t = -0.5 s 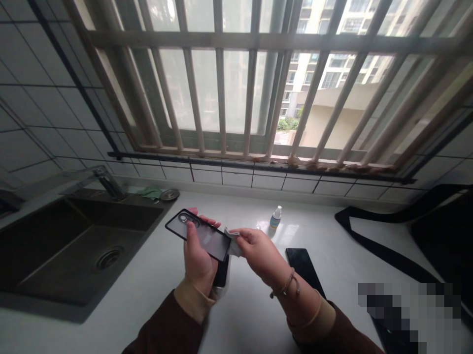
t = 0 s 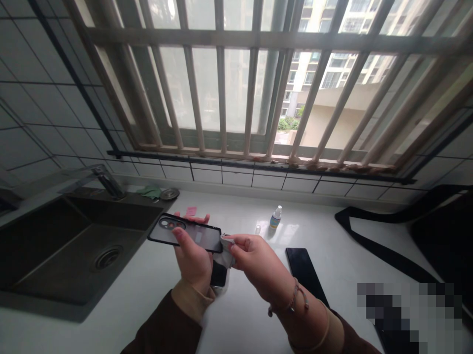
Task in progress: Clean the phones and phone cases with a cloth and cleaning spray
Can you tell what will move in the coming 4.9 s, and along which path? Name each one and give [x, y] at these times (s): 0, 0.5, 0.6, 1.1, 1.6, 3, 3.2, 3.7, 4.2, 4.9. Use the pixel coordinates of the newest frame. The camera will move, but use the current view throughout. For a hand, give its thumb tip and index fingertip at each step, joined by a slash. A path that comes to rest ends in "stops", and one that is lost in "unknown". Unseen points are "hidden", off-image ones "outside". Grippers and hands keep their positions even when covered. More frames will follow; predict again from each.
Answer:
translucent black-edged phone case: [186, 234] [218, 239] [229, 246] [240, 264] [239, 257] [199, 236] [195, 235] [197, 234] [198, 235] [229, 250]
small gray cleaning cloth: [227, 251] [246, 226] [261, 212] [242, 224] [240, 217] [232, 240] [229, 244] [237, 242] [232, 244] [252, 221]
left hand: [172, 231]/[181, 214] [202, 218]/[221, 215] [219, 220]/[239, 219] [243, 231]/[255, 251] [238, 225]/[247, 232] [181, 221]/[190, 221] [179, 221]/[186, 220] [177, 220]/[188, 221] [178, 222]/[190, 222] [211, 219]/[233, 220]
right hand: [226, 247]/[214, 245] [250, 221]/[241, 215] [262, 213]/[255, 206] [253, 225]/[239, 221] [255, 227]/[240, 219] [234, 237]/[225, 232] [232, 242]/[221, 238] [239, 233]/[235, 232] [232, 240]/[225, 232] [256, 220]/[247, 216]

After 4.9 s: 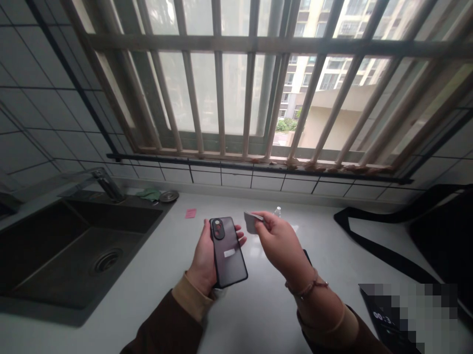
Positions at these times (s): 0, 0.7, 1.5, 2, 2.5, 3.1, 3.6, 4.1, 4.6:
translucent black-edged phone case: [228, 252] [216, 245] [232, 261] [223, 247] [214, 243] [235, 271] [229, 269] [221, 242] [218, 246]
small gray cleaning cloth: [251, 222] [251, 217] [252, 212] [228, 239] [239, 263] [232, 232] [221, 234] [223, 247] [218, 264]
left hand: [210, 220]/[232, 222] [197, 226]/[220, 223] [228, 224]/[245, 233] [208, 224]/[229, 223] [192, 225]/[213, 220] [231, 226]/[249, 227] [216, 222]/[242, 227] [208, 222]/[227, 222] [203, 221]/[223, 220]

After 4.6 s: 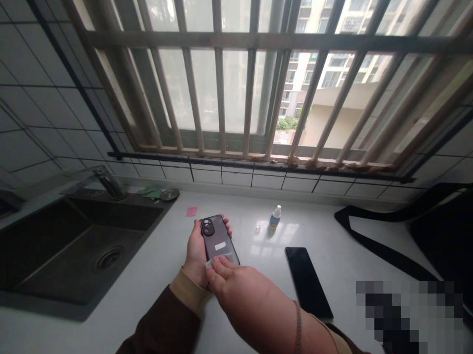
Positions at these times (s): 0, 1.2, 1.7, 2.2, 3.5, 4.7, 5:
translucent black-edged phone case: [219, 244] [223, 248] [227, 256] [241, 269] [265, 269] stops
small gray cleaning cloth: [218, 262] [284, 230] [289, 229] [297, 230] [296, 256] stops
left hand: [203, 219]/[223, 218] [213, 214]/[225, 217] [223, 217]/[233, 221] [246, 233]/[240, 227] [329, 337]/[305, 273] [310, 316]/[305, 276] [310, 307]/[299, 252]
right hand: [217, 291]/[205, 269] [288, 226]/[286, 234] [297, 224]/[289, 224] [304, 223]/[296, 223] [297, 241]/[296, 245] unknown

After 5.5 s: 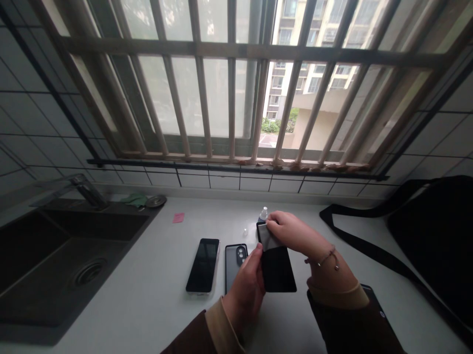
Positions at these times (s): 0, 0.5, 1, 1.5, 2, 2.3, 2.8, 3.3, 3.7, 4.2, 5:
small gray cleaning cloth: [268, 236] [263, 240] [262, 243] [263, 233] [249, 218] [241, 218] [228, 218] [221, 242] [231, 219] [228, 225] [235, 220]
black caseless smartphone: [276, 260] [267, 265] [259, 268] [261, 263] [257, 256] [249, 252] [243, 259] [228, 240] [235, 259] [228, 252] [232, 252]
left hand: [262, 244]/[276, 246] [266, 249]/[280, 264] [265, 252]/[272, 265] [247, 236]/[277, 260] [244, 233]/[269, 247] [236, 230]/[261, 241] [230, 232]/[250, 232] [214, 228]/[235, 234] [226, 231]/[243, 222] stops
right hand: [268, 222]/[270, 233] [264, 226]/[266, 237] [264, 231]/[266, 242] [266, 221]/[264, 228] [254, 220]/[249, 214] [249, 224]/[241, 220] [239, 233]/[224, 221] [229, 256]/[212, 248] [233, 240]/[220, 223] [229, 245]/[211, 225] [236, 237]/[225, 222]

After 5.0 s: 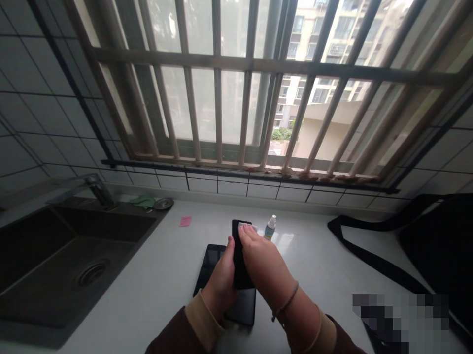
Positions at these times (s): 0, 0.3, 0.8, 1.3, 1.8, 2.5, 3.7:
small gray cleaning cloth: [246, 226] [250, 220] [227, 249] [239, 225] [228, 251] [247, 223] [231, 233]
black caseless smartphone: [241, 260] [246, 260] [226, 241] [238, 254] [226, 240] [239, 255] [235, 237]
left hand: [235, 235]/[252, 230] [239, 237]/[257, 231] [217, 233]/[236, 237] [233, 235]/[246, 226] [220, 233]/[236, 232] [234, 236]/[246, 226] [218, 231]/[243, 231]
right hand: [247, 244]/[236, 227] [251, 238]/[242, 220] [225, 271]/[215, 251] [244, 246]/[231, 226] [227, 280]/[216, 255] [247, 254]/[237, 226] [224, 276]/[220, 239]

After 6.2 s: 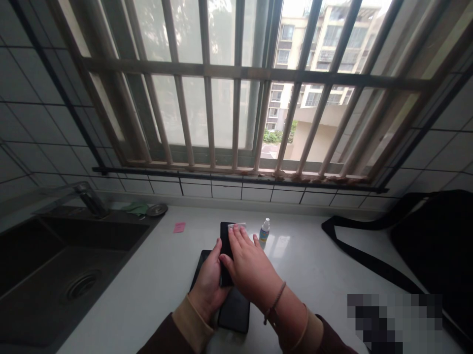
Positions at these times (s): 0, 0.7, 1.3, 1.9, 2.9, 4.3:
small gray cleaning cloth: [237, 228] [240, 227] [248, 228] [228, 248] [222, 266] [238, 237]
black caseless smartphone: [227, 251] [239, 270] [236, 264] [206, 248] [188, 249] [238, 276]
left hand: [226, 239]/[238, 232] [240, 248]/[245, 242] [239, 247]/[241, 238] [201, 238]/[208, 233] [180, 240]/[191, 235] [231, 243]/[249, 267]
right hand: [224, 255]/[228, 230] [240, 235]/[236, 225] [248, 228]/[242, 224] [227, 248]/[220, 243] [219, 259]/[210, 258] [240, 238]/[233, 237]

